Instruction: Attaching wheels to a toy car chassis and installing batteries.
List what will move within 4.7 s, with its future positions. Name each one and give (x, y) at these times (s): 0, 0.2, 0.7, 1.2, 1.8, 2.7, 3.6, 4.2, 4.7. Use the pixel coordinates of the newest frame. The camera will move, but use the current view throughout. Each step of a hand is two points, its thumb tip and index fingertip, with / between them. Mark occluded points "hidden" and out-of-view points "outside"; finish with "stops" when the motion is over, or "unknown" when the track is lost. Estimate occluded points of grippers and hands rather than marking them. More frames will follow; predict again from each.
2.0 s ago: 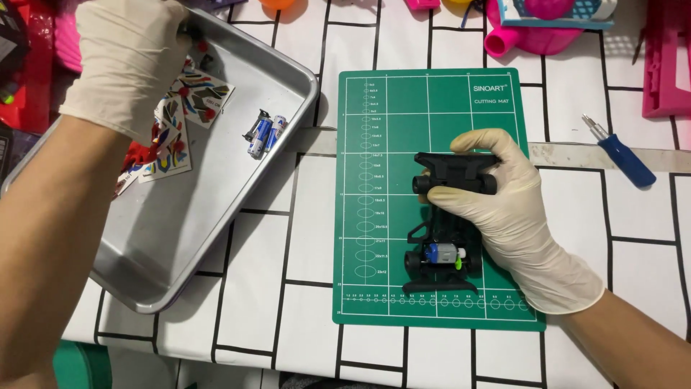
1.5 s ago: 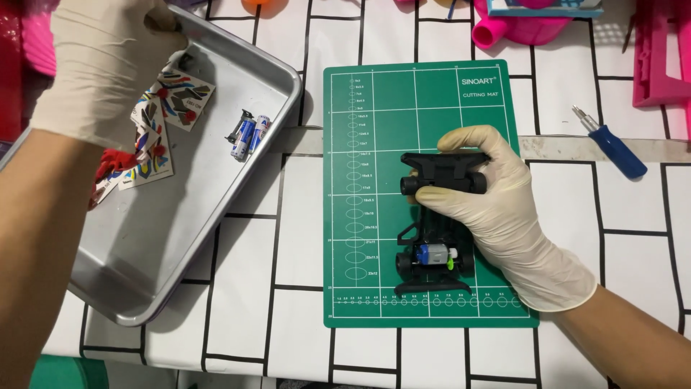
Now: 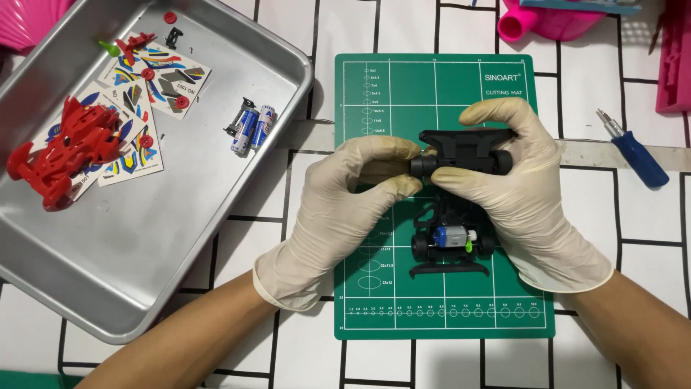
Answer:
small black tire: (417, 166) (414, 167) (417, 173) (418, 175) (418, 176) (416, 178) stops
left hand: (418, 185)/(412, 152) (419, 186)/(413, 153) (418, 190)/(413, 157) (418, 191)/(414, 162) (416, 193)/(410, 162) (415, 190)/(412, 162) (415, 194)/(408, 167) stops
right hand: (433, 174)/(467, 122) (435, 174)/(468, 122) (434, 179)/(468, 128) (433, 183)/(469, 134) (432, 181)/(467, 135) stops

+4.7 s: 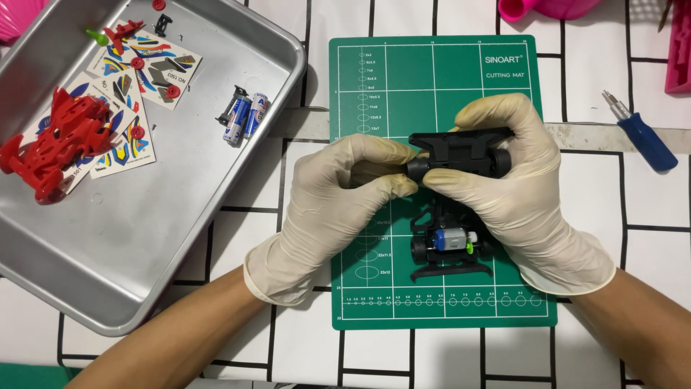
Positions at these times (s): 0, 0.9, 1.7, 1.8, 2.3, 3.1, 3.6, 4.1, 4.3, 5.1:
left hand: (413, 187)/(404, 158) (410, 174)/(412, 146) (410, 180)/(411, 159) (410, 179)/(411, 158) (415, 181)/(409, 157) (410, 180)/(404, 154) (412, 179)/(410, 149) (421, 190)/(408, 153) stops

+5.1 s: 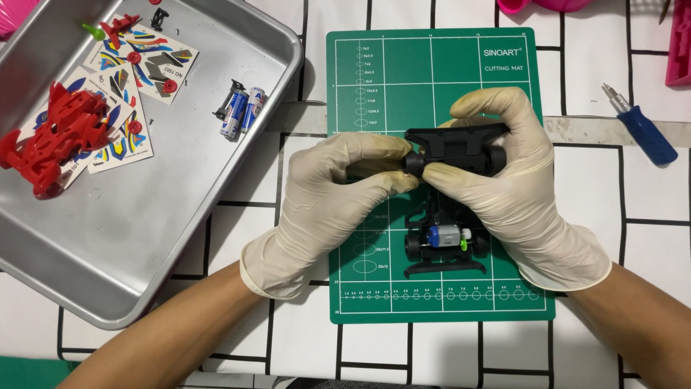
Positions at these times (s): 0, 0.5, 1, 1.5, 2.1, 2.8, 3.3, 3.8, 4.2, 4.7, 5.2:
left hand: (413, 181)/(404, 150) (416, 187)/(399, 151) (412, 179)/(408, 148) (415, 188)/(398, 153) (412, 178)/(405, 147) (407, 167)/(405, 141) (407, 175)/(402, 156) (409, 177)/(401, 164) (408, 180)/(401, 169) stops
right hand: (422, 168)/(459, 114) (424, 168)/(457, 115) (425, 168)/(459, 113) (422, 168)/(457, 116) (425, 167)/(460, 113) (432, 162)/(468, 103) (429, 163)/(465, 106) (426, 168)/(463, 110) (428, 171)/(463, 114) stops

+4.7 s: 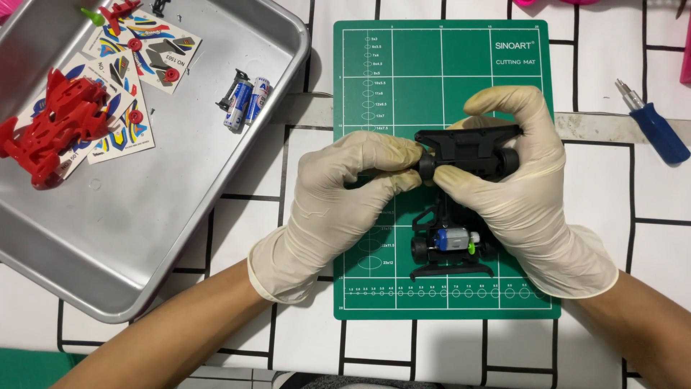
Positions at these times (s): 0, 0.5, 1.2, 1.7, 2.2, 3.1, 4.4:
black toy car chassis with motor: (460, 201) (460, 202) (460, 203) (459, 199) (451, 196) (434, 180) (424, 170)
small black tire: (426, 166) (426, 167) (428, 169) (428, 161) (421, 154) (397, 139) (387, 124)
left hand: (417, 177)/(408, 168) (419, 177)/(410, 168) (423, 181)/(417, 167) (420, 176)/(412, 156) (414, 170)/(404, 117) (399, 145)/(388, 104) (393, 143)/(373, 90)
right hand: (432, 167)/(473, 111) (432, 169)/(474, 111) (432, 171)/(474, 111) (436, 167)/(475, 103) (467, 141)/(475, 89) (476, 137)/(476, 90) (471, 134)/(502, 79)

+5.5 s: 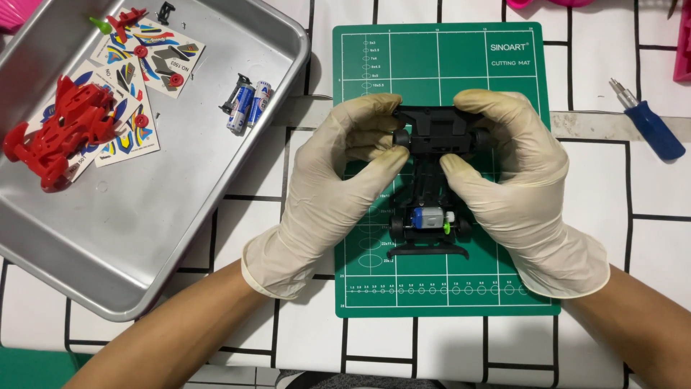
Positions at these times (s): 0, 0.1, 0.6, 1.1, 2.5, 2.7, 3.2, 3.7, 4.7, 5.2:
small black tire: (402, 138) (401, 138) (401, 139) (401, 137) (391, 142) stops
left hand: (403, 153)/(393, 102) (403, 153)/(393, 102) (406, 158)/(392, 98) (409, 168)/(394, 95) (406, 171)/(391, 109) (405, 171)/(391, 109) (403, 169)/(395, 116) stops
right hand: (447, 154)/(461, 103) (446, 153)/(462, 104) (451, 152)/(458, 102) (450, 151)/(453, 102) (457, 148)/(449, 103) (456, 148)/(445, 110) (455, 153)/(443, 116) (453, 154)/(441, 113) (454, 151)/(448, 107) (453, 152)/(449, 109)

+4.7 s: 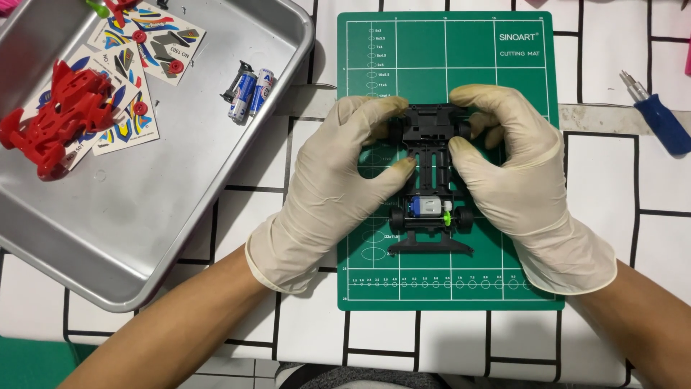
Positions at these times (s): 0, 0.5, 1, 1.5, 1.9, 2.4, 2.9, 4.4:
left hand: (408, 161)/(404, 104) (406, 161)/(404, 104) (407, 163)/(407, 107) (407, 163)/(405, 106) (408, 162)/(405, 107) (406, 161)/(406, 107) (404, 157)/(405, 106) (395, 154)/(404, 105)
right hand: (461, 142)/(456, 97) (460, 143)/(456, 99) (447, 147)/(450, 99) (463, 141)/(454, 99) (463, 140)/(454, 98) (463, 141)/(454, 99) (466, 143)/(456, 102) (472, 140)/(458, 101)

